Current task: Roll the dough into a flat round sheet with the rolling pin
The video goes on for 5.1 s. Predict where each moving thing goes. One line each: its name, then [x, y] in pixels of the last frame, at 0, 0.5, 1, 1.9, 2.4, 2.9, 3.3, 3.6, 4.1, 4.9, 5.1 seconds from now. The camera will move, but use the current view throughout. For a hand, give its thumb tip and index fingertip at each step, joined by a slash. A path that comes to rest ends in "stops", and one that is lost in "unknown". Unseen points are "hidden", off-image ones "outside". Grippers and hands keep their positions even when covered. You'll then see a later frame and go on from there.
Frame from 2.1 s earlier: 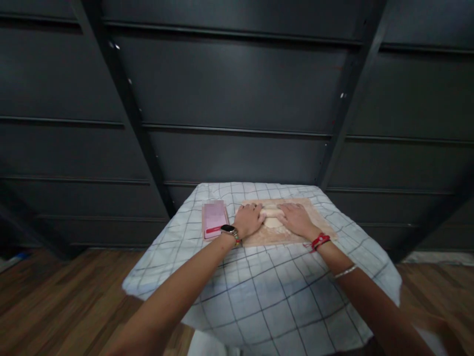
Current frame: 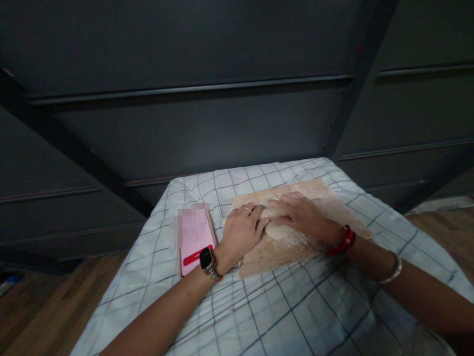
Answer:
wooden rolling pin: [270, 213] [268, 214] [267, 214] [274, 212] [271, 214] [270, 210] [268, 203] [271, 215] [271, 214] [264, 203] [269, 216]
left hand: [266, 218]/[262, 214] [267, 218]/[263, 209] [265, 221]/[263, 211] [255, 207]/[254, 200] [255, 210]/[256, 205] [253, 203]/[253, 202] [255, 195]/[252, 191] [256, 208]/[257, 202] [256, 206]/[256, 201] [247, 189]/[246, 186] [257, 206]/[255, 200]
right hand: [273, 218]/[269, 212] [275, 216]/[271, 216] [277, 217]/[269, 218] [288, 203]/[280, 196] [286, 208]/[280, 192] [282, 202]/[276, 190] [276, 184]/[274, 175] [282, 206]/[273, 193] [278, 201]/[272, 188] [271, 185]/[270, 176] [276, 202]/[270, 189]

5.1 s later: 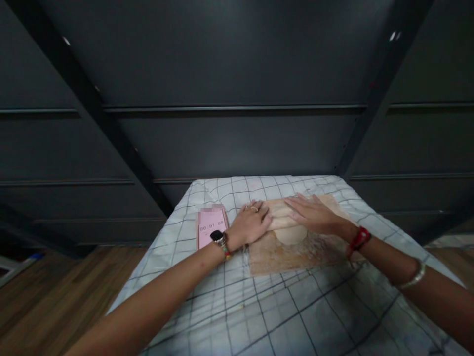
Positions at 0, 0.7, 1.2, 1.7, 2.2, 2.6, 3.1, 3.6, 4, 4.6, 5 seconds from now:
wooden rolling pin: [281, 222] [278, 214] [278, 215] [281, 216] [282, 222] [283, 216] [282, 217] [285, 220] [283, 219] [287, 226] [288, 233]
left hand: [271, 212]/[268, 206] [267, 202]/[262, 196] [267, 205]/[262, 200] [268, 207]/[262, 202] [271, 213]/[266, 207] [269, 205]/[263, 199] [272, 209]/[265, 202] [276, 212]/[267, 204] [273, 207]/[264, 199] [281, 219]/[272, 205] [281, 224]/[272, 208]
right hand: [288, 209]/[283, 197] [285, 200]/[283, 190] [284, 201]/[282, 191] [286, 203]/[282, 192] [289, 208]/[281, 195] unknown

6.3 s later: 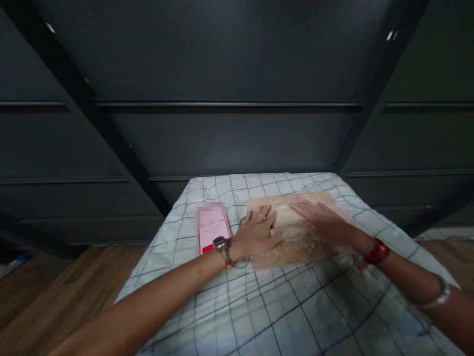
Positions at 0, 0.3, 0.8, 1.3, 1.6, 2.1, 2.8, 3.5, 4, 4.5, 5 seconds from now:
wooden rolling pin: [285, 231] [280, 220] [282, 225] [286, 224] [281, 225] [283, 223] [284, 223] [287, 232] stops
left hand: [285, 226]/[275, 209] [278, 208]/[264, 194] [269, 202]/[266, 212] [279, 218]/[281, 208] [271, 201]/[274, 191] [276, 219]/[279, 210] [278, 220]/[273, 208] [277, 227]/[277, 217] [278, 228]/[280, 216] [280, 221]/[278, 207] [278, 223]/[279, 210]
right hand: [299, 218]/[289, 204] [291, 203]/[287, 191] [299, 208]/[290, 208] [301, 221]/[291, 207] [303, 229]/[295, 209] [301, 227]/[295, 210] [298, 219]/[290, 204] [305, 238]/[299, 220] [306, 238]/[296, 220] [306, 234]/[297, 218] [302, 227]/[298, 214]

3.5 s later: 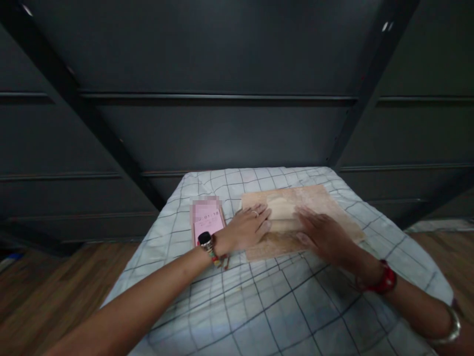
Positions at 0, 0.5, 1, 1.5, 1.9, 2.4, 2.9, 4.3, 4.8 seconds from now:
left hand: [271, 221]/[271, 211] [272, 222]/[274, 210] [273, 214]/[272, 201] [272, 217]/[273, 204] [272, 220]/[274, 205] [270, 210]/[267, 198] [272, 209]/[271, 197] [275, 215]/[274, 197] [267, 203]/[267, 188]
right hand: [298, 230]/[292, 214] [299, 231]/[290, 214] [299, 227]/[291, 211] [295, 220]/[292, 208] [299, 225]/[292, 210] [289, 210]/[282, 200] unknown

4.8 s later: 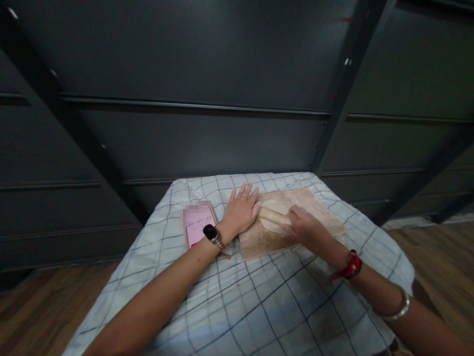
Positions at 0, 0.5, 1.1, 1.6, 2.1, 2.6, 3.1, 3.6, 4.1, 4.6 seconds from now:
left hand: [260, 204]/[259, 191] [261, 207]/[261, 200] [256, 210]/[261, 201] [257, 207]/[260, 199] [257, 208]/[260, 202] [256, 208]/[258, 201] [256, 209]/[256, 201] [256, 210]/[256, 201] [258, 201]/[253, 190] [256, 207]/[258, 198]
right hand: [283, 225]/[287, 224] [282, 230]/[279, 224] [282, 238]/[271, 218] [282, 240]/[272, 221] [288, 237]/[277, 219] [286, 238]/[275, 220] [284, 236]/[275, 220] [281, 239]/[271, 222] [294, 236]/[271, 225] [280, 234]/[271, 216]

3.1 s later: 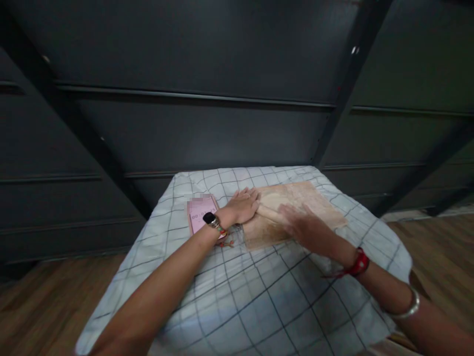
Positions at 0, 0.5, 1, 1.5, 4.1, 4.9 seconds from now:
left hand: [260, 202]/[259, 194] [260, 203]/[259, 195] [262, 194]/[257, 183] [260, 200]/[261, 192] [264, 193]/[268, 182] [260, 195]/[264, 187]
right hand: [288, 228]/[279, 213] [285, 231]/[275, 215] [298, 228]/[276, 217] [284, 226]/[275, 209] [282, 227]/[272, 211] [278, 232]/[271, 217]

